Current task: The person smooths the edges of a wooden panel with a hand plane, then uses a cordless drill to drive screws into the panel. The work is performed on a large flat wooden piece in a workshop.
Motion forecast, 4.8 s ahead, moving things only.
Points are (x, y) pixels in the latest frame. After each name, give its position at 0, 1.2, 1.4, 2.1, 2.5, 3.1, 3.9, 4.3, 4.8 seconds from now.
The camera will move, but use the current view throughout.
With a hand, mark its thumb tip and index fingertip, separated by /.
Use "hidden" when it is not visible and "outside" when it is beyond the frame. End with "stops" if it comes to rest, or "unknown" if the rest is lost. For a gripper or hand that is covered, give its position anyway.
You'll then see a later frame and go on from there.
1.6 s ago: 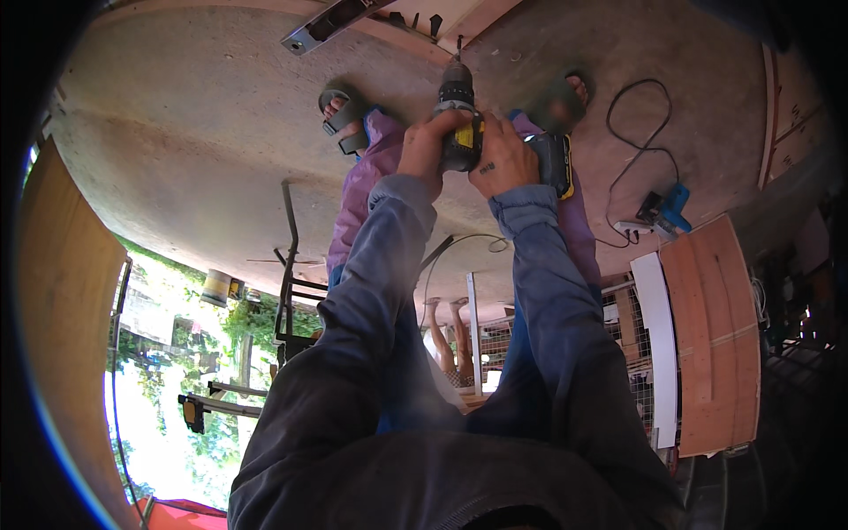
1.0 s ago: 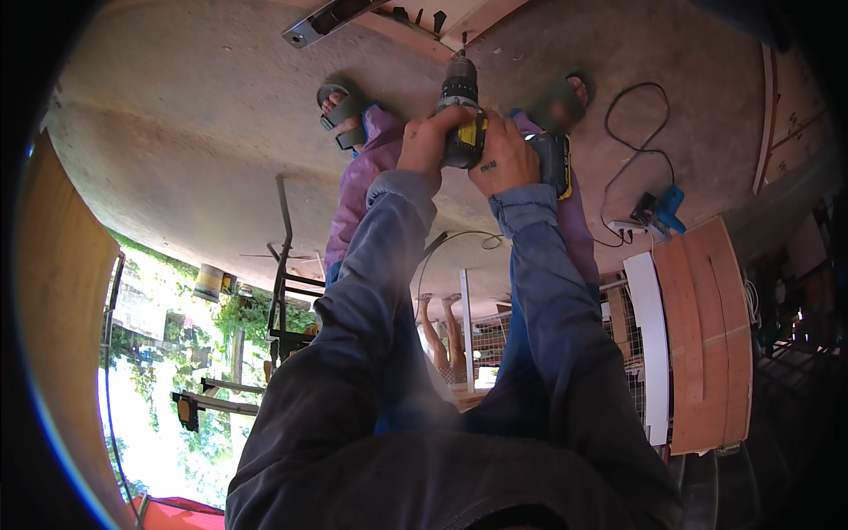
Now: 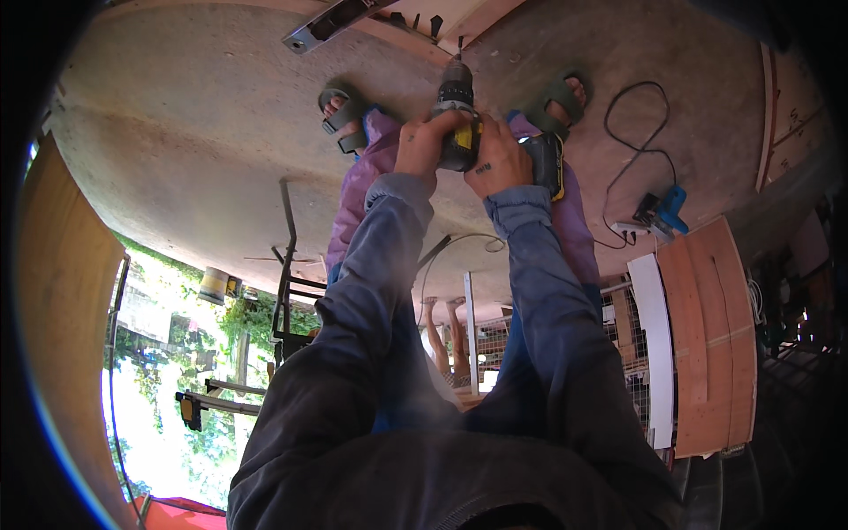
grey and yellow cordless drill: (457, 130) (450, 111) (447, 113) (451, 165) (454, 184) (454, 167) (455, 111) (448, 112) (456, 107)
small dark screw: (461, 41) (461, 41) (460, 43) (455, 56) (449, 59) (438, 65) (461, 37) stops
left hand: (461, 115)/(460, 116) (447, 101)/(430, 87) (442, 110)/(427, 95) (415, 132)/(422, 130) (439, 70)/(449, 77) (379, 68)/(409, 75) (457, 113)/(439, 90) (436, 106)/(438, 90) (449, 110)/(436, 86)
right hand: (474, 155)/(482, 115) (450, 149)/(474, 124) (448, 152)/(470, 132) (466, 194)/(477, 158) (474, 207)/(480, 165) (468, 192)/(479, 153) (470, 145)/(478, 113) (468, 144)/(476, 111) (465, 145)/(481, 107)

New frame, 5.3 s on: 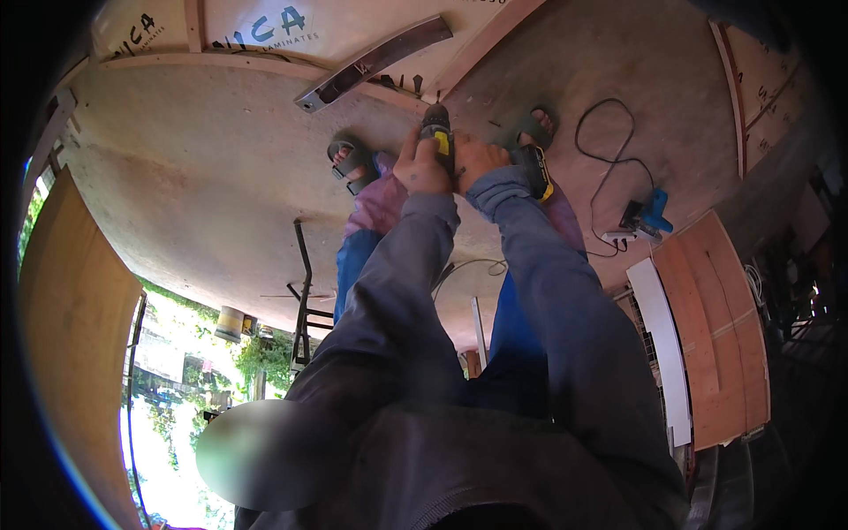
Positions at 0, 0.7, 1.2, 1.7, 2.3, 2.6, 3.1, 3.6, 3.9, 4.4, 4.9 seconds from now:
grey and yellow cordless drill: (436, 139) (442, 136) (418, 148) (444, 152) (554, 206) (620, 186) (550, 197) (524, 203) (527, 204) (521, 201) (477, 203)
small dark screw: (439, 94) (438, 92) (436, 90) (493, 124) (493, 124) (476, 121) (441, 117) (432, 134) (435, 138) (435, 137) (437, 120)
left hand: (429, 141)/(423, 124) (439, 128)/(430, 115) (402, 149)/(399, 129) (447, 162)/(432, 137) (478, 145)/(477, 151) (494, 112)/(487, 122) (417, 117)/(425, 116) (410, 124)/(420, 123) (413, 123)/(421, 120) (418, 124)/(428, 119) (425, 113)/(433, 113)
right hand: (451, 176)/(458, 138) (446, 165)/(459, 134) (431, 175)/(441, 141) (443, 178)/(453, 149) (529, 236)/(540, 206) (581, 212)/(585, 178) (528, 239)/(519, 205) (506, 245)/(495, 208) (507, 246)/(498, 209) (501, 242)/(494, 202) (468, 225)/(477, 182)

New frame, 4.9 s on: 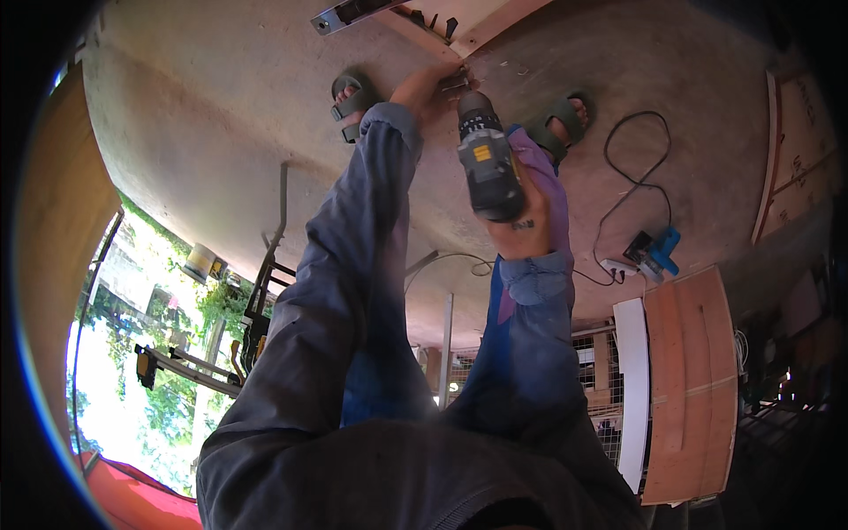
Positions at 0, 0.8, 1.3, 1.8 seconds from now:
grey and yellow cordless drill: (489, 166) (446, 116) (454, 98) (451, 98)
small dark screw: (465, 72) (464, 46) (472, 38) (471, 39)
left hand: (453, 62)/(462, 66) (448, 40)/(454, 49) (463, 94)/(464, 86) (455, 98)/(458, 92)
right hand: (471, 190)/(496, 139) (451, 142)/(473, 100) (442, 127)/(465, 99) (440, 130)/(464, 102)

